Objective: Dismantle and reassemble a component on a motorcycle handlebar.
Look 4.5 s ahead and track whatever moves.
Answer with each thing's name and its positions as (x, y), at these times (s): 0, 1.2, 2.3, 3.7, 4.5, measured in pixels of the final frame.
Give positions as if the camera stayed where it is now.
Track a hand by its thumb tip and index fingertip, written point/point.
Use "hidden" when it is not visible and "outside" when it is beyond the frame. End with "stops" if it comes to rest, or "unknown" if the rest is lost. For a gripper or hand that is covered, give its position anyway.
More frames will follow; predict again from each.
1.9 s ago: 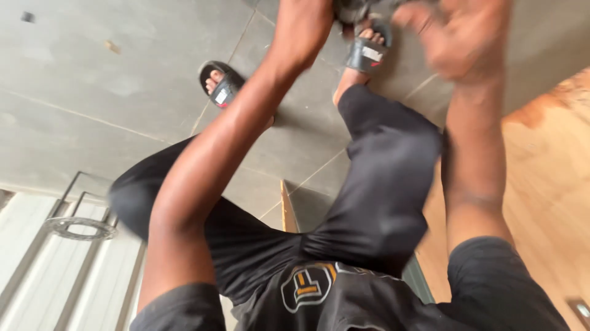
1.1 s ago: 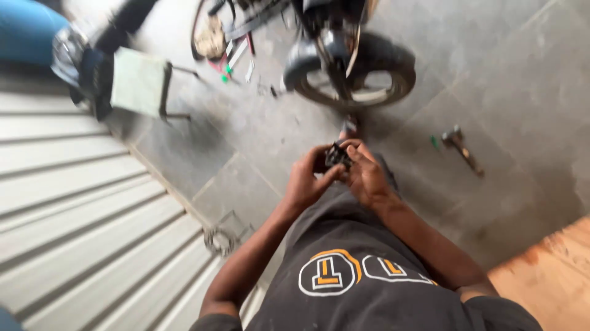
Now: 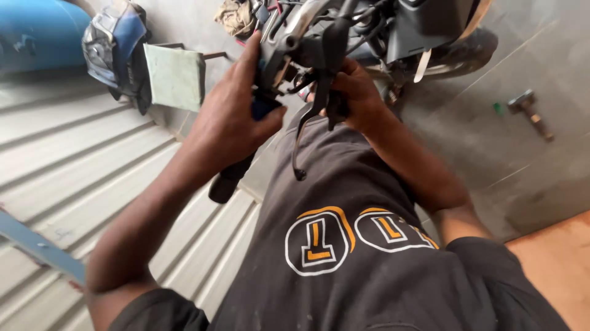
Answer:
black switch housing half: (336, 107) (329, 111) (336, 114) (365, 61) hidden
black control cable: hidden (331, 65) (323, 76) (396, 50) (403, 53)
left hand: (285, 119)/(252, 33) (278, 103)/(263, 32) (281, 105)/(281, 101) (332, 73)/(338, 35) (333, 87)/(331, 4)
right hand: (326, 75)/(315, 68) (319, 79)/(313, 79) (315, 103)/(323, 94) (341, 57)/(353, 45) (351, 53)/(368, 35)

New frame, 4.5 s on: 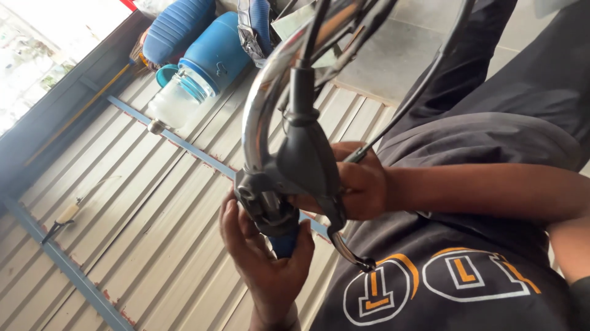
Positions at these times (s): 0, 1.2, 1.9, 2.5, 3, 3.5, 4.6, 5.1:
black switch housing half: hidden hidden (327, 178) (341, 191) (343, 177) (352, 193) hidden hidden
black control cable: (406, 106) (397, 100) (381, 115) (340, 139) (314, 140) hidden hidden hidden
left hand: (305, 223)/(231, 204) (289, 229)/(233, 158) (279, 225)/(232, 148) (287, 235)/(229, 166) (285, 222)/(239, 182) (285, 226)/(239, 183) (282, 223)/(261, 210) (283, 228)/(268, 218)
right hand: (295, 199)/(291, 194) (288, 193)/(286, 188) (302, 198)/(302, 186) (314, 188)/(314, 176) (317, 183)/(310, 171) (325, 183)/(316, 175) (321, 155)/(317, 156) unknown

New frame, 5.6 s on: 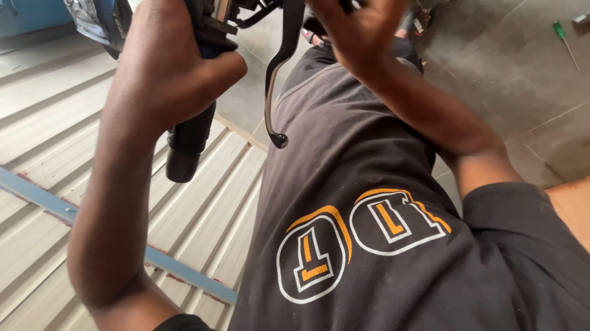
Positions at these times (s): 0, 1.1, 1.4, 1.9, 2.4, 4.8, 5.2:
black switch housing half: (347, 6) (322, 46) (317, 50) (309, 58) (314, 57) (295, 46) (295, 45)
left hand: (228, 54)/(208, 2) (230, 49)/outside (238, 44)/outside (241, 44)/outside (261, 42)/outside (235, 43)/outside (252, 31)/outside
right hand: outside (307, 8)/(302, 15) unknown

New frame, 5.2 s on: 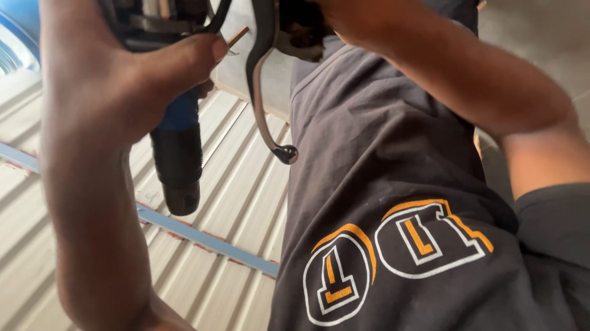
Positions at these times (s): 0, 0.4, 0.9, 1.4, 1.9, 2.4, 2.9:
black switch housing half: (298, 27) (296, 27) (292, 29) (292, 26) (301, 47) (308, 48) (306, 51)
left hand: (214, 54)/(181, 2) (202, 55)/(170, 28) (205, 67)/outside (229, 61)/outside (234, 56)/outside (244, 58)/outside (246, 71)/outside

